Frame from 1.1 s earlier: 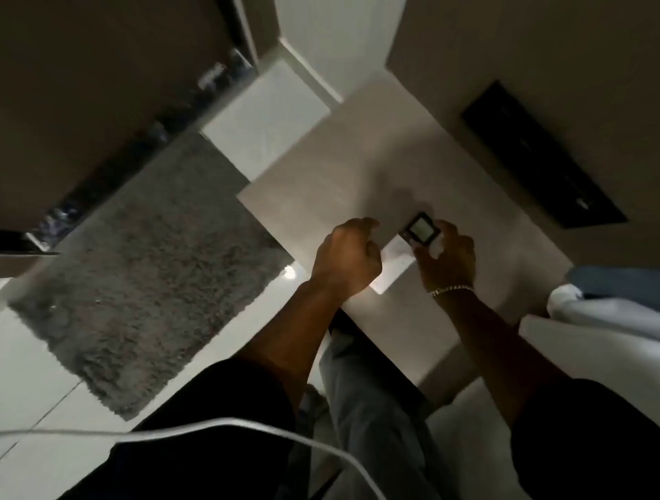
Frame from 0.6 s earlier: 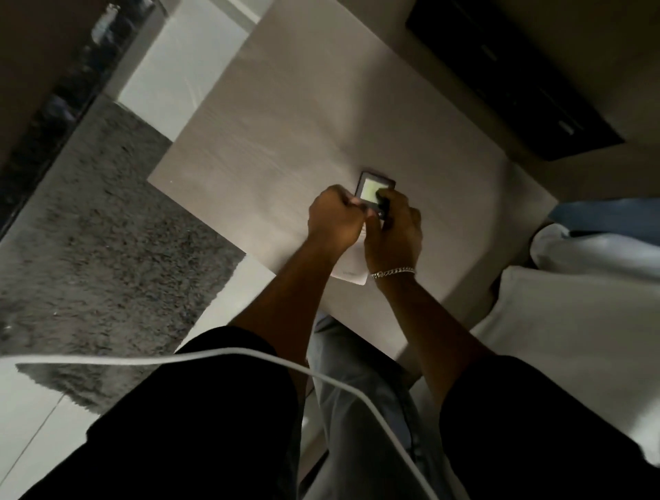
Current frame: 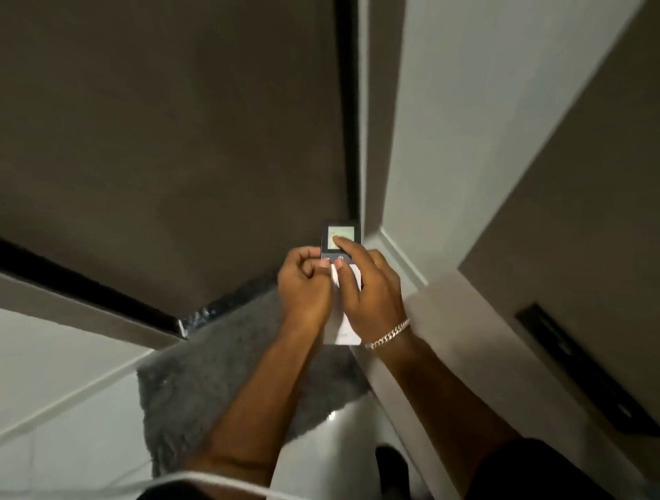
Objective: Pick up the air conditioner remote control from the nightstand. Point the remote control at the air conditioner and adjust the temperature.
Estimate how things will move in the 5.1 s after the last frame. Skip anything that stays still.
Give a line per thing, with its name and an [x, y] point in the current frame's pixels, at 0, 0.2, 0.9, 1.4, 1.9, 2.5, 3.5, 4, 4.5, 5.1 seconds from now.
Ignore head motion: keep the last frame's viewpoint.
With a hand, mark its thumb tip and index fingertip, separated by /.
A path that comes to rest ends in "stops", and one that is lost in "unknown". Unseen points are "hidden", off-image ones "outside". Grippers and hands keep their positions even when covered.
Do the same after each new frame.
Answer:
white air conditioner remote control: [341, 283] [127, 124] hidden hidden hidden hidden hidden hidden hidden hidden
left hand: [316, 260]/[318, 248] [60, 57]/[34, 10] unknown
right hand: [336, 259]/[331, 236] [97, 58]/outside unknown

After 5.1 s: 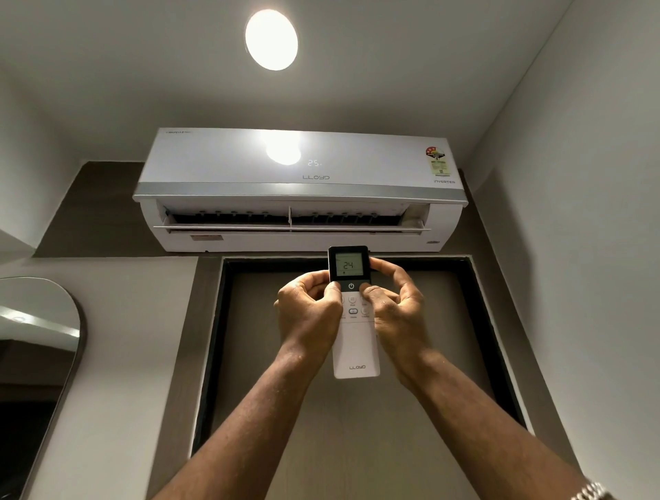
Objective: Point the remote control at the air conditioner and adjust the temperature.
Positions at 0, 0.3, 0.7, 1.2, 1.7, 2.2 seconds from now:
white air conditioner remote control: [354, 311] [352, 312] [343, 315] [347, 316] [361, 350] outside
left hand: [336, 281]/[338, 273] [334, 282]/[333, 272] [328, 282]/[330, 275] [331, 286]/[332, 274] [348, 326]/[350, 317] outside
right hand: [365, 284]/[368, 259] [362, 285]/[366, 260] [352, 289]/[358, 262] [350, 296]/[361, 264] [363, 339]/[375, 305] outside

